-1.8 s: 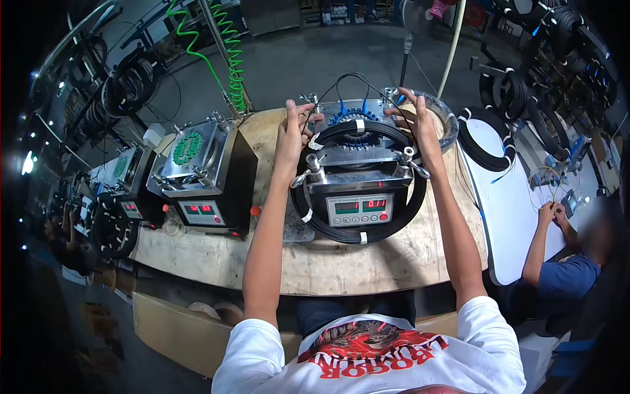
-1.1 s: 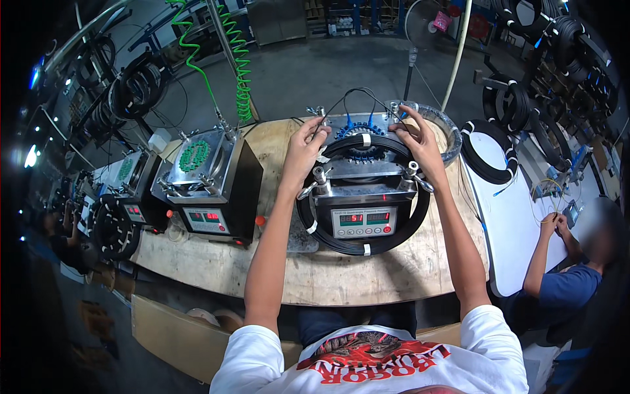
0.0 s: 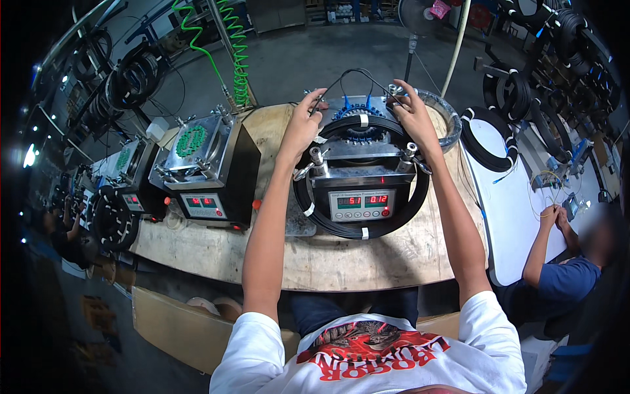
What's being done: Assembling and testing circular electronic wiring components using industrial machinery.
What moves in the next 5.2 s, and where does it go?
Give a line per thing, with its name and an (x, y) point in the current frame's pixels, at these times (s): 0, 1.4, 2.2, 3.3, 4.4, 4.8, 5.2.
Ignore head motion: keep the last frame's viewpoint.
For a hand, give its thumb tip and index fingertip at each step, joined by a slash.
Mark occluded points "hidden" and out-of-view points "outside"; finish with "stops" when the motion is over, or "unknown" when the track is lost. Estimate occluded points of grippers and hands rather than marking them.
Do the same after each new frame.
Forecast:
left hand: (321, 115)/(324, 92) (318, 117)/(323, 93) (319, 118)/(321, 91) (316, 123)/(325, 100) (305, 88)/(320, 93) stops
right hand: (395, 108)/(395, 82) (397, 110)/(394, 83) (390, 101)/(392, 85) (395, 109)/(388, 90) (410, 83)/(391, 88) (406, 84)/(387, 94) (408, 82)/(391, 94)

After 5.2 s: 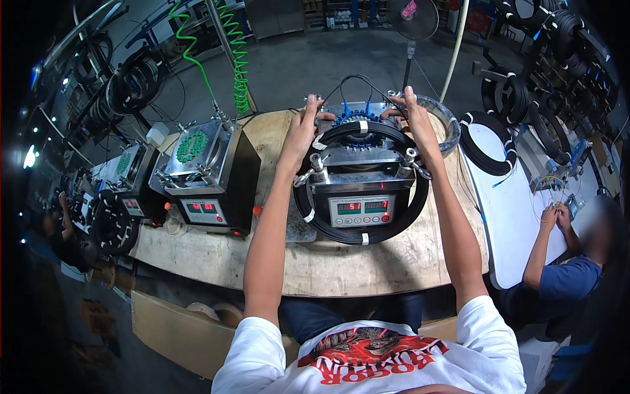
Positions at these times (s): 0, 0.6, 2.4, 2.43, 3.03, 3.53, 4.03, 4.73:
left hand: (310, 95)/(325, 104) (311, 95)/(326, 105) (315, 98)/(328, 108) (315, 98)/(328, 108) (318, 100)/(335, 116) stops

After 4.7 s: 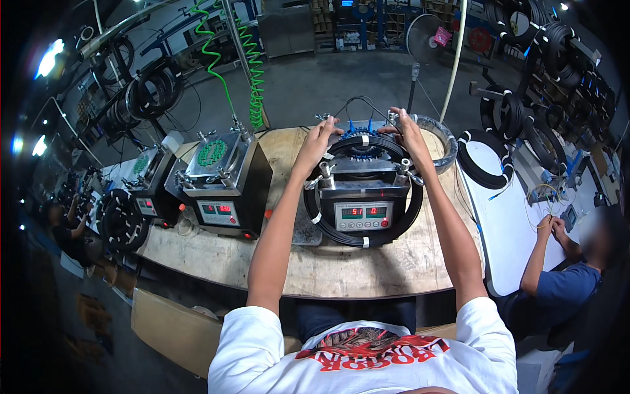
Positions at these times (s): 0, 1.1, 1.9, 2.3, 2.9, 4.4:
left hand: (330, 117)/(341, 130) (328, 117)/(339, 127) (324, 115)/(329, 118) (326, 115)/(331, 117) (325, 114)/(331, 121) (328, 116)/(339, 128)

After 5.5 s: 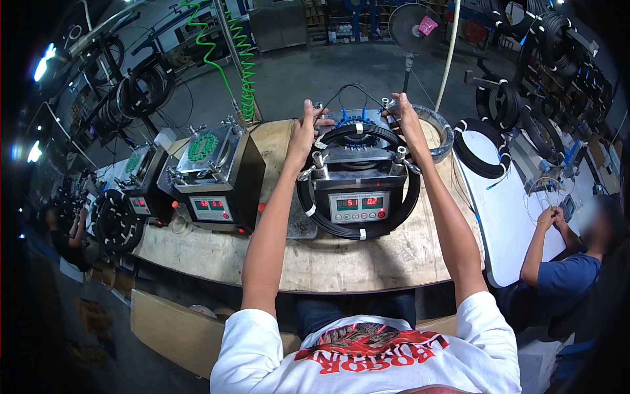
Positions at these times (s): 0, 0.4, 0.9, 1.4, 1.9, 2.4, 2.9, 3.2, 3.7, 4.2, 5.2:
left hand: (309, 100)/(327, 112) (311, 101)/(324, 107) (308, 99)/(325, 111) (304, 99)/(324, 110) (301, 99)/(322, 107) (304, 102)/(318, 115) (305, 101)/(322, 110) (305, 102)/(324, 113) (311, 103)/(323, 117) (309, 106)/(323, 120) (305, 112)/(313, 116)
right hand: (405, 95)/(390, 99) (406, 94)/(393, 96) (404, 95)/(393, 95) (403, 95)/(389, 101) (407, 97)/(397, 101) (405, 98)/(394, 101) (404, 99)/(394, 103) (401, 100)/(388, 106) (404, 101)/(393, 106) (391, 98)/(392, 108) (373, 110)/(363, 98)

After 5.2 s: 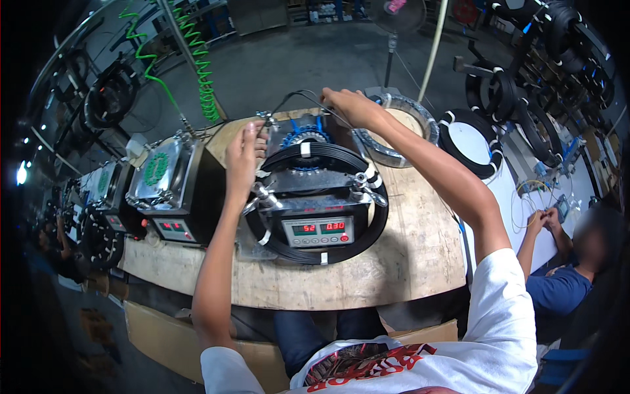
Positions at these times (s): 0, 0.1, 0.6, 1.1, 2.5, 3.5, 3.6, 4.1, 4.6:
left hand: (253, 124)/(266, 125) (257, 123)/(265, 119) (274, 98)/(280, 105) (278, 93)/(297, 100) (286, 203)/(251, 161) (289, 212)/(259, 167) stops
right hand: (341, 111)/(329, 95) (348, 107)/(330, 88) (366, 147)/(378, 119) (375, 152)/(386, 124) (382, 182)/(397, 170) (368, 133)/(369, 118) (359, 106)/(359, 95) (326, 128)/(337, 118) (326, 125)/(335, 116)

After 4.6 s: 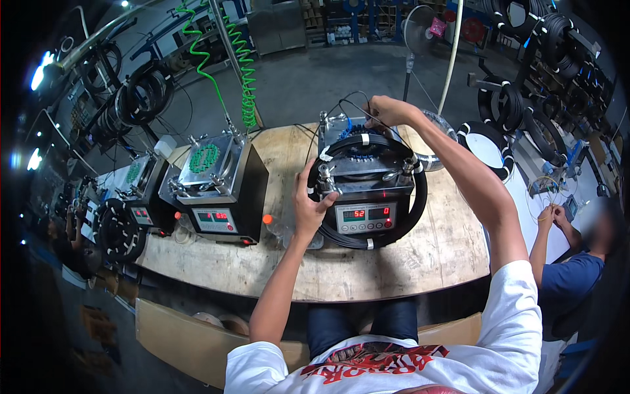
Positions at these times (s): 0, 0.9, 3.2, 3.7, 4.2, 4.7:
coiled black cable with white tape and blue connectors: (366, 191) (364, 193) (373, 189) (369, 303) (367, 296) (368, 294)
left hand: (343, 196)/(313, 161) (304, 156)/(301, 146) (313, 160)/(304, 141) (322, 279)/(316, 269) (328, 274)/(322, 266) (323, 238)/(318, 225)
right hand: (365, 128)/(372, 121) (389, 112)/(394, 111) (423, 162)/(429, 140) (411, 270)/(413, 254) (403, 268)/(407, 259) (417, 210)/(417, 199)

